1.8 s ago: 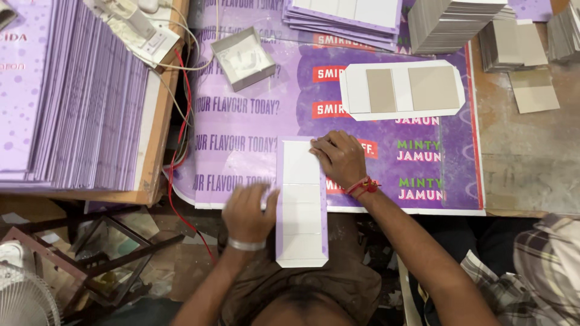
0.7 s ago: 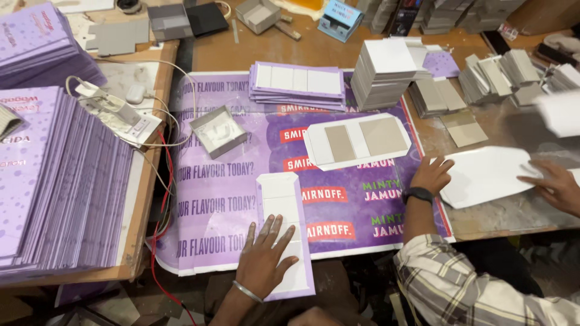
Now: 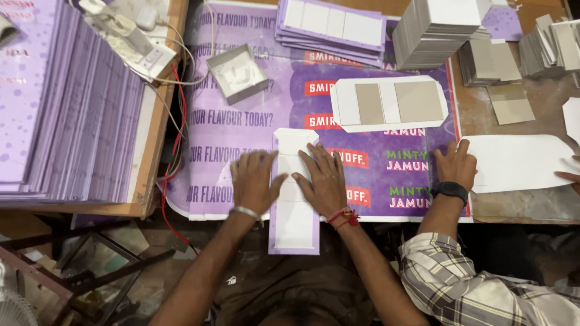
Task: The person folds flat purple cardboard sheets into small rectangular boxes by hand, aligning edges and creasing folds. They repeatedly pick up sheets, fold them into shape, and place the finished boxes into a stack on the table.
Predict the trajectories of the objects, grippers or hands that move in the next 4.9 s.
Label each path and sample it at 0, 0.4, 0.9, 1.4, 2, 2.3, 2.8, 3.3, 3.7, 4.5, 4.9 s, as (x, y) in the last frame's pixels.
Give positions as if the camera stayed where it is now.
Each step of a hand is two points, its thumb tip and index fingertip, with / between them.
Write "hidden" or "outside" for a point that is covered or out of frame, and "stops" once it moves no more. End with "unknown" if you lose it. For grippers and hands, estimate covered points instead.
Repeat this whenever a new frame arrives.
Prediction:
purple-edged card with white panels: (295, 192) (294, 196) (295, 195) (295, 194) (298, 200) (299, 204) (299, 212) (300, 213) (299, 211) (312, 205) (373, 103)
left hand: (286, 178)/(275, 153) (286, 167)/(271, 140) (287, 166)/(269, 140) (286, 164)/(268, 138) (287, 168)/(269, 135) (279, 168)/(274, 151) (278, 168)/(277, 151) (315, 185)/(291, 145) (292, 193)/(264, 158) (300, 220)/(287, 201) (293, 164)/(284, 152)
right hand: (296, 175)/(301, 153) (309, 159)/(316, 145) (307, 155)/(317, 141) (309, 151)/(317, 140) (311, 157)/(320, 135) (305, 161)/(310, 136) (240, 91)/(240, 93) (309, 171)/(307, 159) (306, 167)/(304, 158) (327, 193)/(345, 167) (385, 111)/(384, 108)

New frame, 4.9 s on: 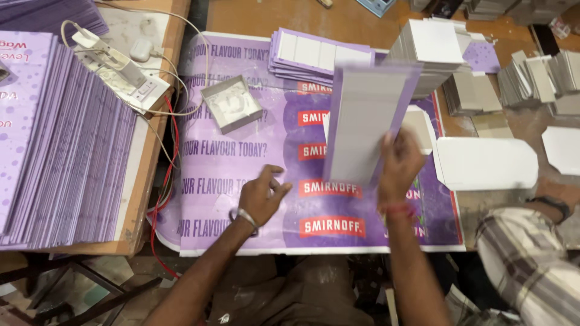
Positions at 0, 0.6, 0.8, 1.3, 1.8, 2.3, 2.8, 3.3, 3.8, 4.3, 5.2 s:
purple-edged card with white panels: (370, 124) (323, 43) (322, 43) (325, 46) (329, 58) stops
purple-edged card with grey panels: (408, 129) (408, 129) (408, 129) (408, 129) (377, 126) (341, 213) (328, 224) (311, 213) (307, 215) (299, 218) (300, 220)
white sheet with cut corners: (486, 163) (486, 163) (486, 163) (486, 163) (486, 163) (454, 178) (454, 191) (449, 181) (507, 217) stops
left hand: (291, 185)/(282, 172) (304, 177)/(289, 173) (304, 179)/(289, 174) (305, 178)/(289, 173) (300, 178)/(286, 174) (302, 178)/(290, 171) (295, 225)/(291, 196) (276, 217)/(274, 197) (271, 200)/(274, 183) (277, 208)/(273, 194) (321, 229)/(289, 192)
right hand: (383, 133)/(382, 130) (321, 54)/(314, 47) (323, 60)/(316, 51) (317, 68)/(318, 56) (346, 131)/(373, 107) (314, 280)/(313, 224) (319, 269)/(310, 233) (367, 219)/(406, 191) (323, 216)/(316, 177) (318, 210)/(318, 191) (323, 203)/(316, 191)

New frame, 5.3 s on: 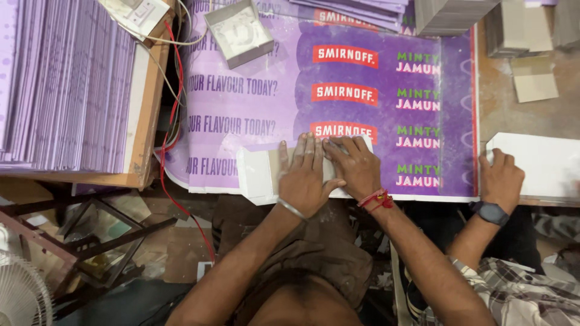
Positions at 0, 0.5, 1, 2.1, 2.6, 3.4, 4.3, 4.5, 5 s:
left hand: (341, 181)/(313, 141) (309, 180)/(285, 151) (270, 187)/(225, 148) (292, 166)/(288, 149) (316, 180)/(281, 142) (301, 193)/(301, 166) (285, 144)/(297, 80) (285, 142)/(299, 80) (292, 140)/(291, 90)
right hand: (332, 158)/(325, 143) (306, 171)/(304, 136) (325, 161)/(326, 149) (334, 163)/(331, 146) (333, 168)/(324, 150) (326, 194)/(334, 192) (323, 141)/(333, 117) (324, 140)/(333, 116) (325, 138)/(336, 113)

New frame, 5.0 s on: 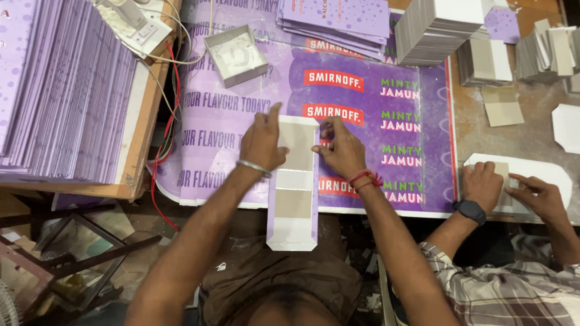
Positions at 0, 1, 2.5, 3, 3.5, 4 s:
purple-edged card with grey panels: (295, 183) (304, 197) (316, 176) (314, 180) (312, 175) (309, 175)
left hand: (281, 152)/(281, 105) (280, 151)/(278, 141) (317, 213)/(315, 172) (303, 159)/(308, 111) (296, 147)/(320, 95) (305, 142)/(329, 96)
right hand: (312, 150)/(323, 127) (305, 153)/(309, 140) (318, 241)/(321, 231) (340, 151)/(349, 141) (336, 146)/(348, 130) (335, 145)/(345, 128)

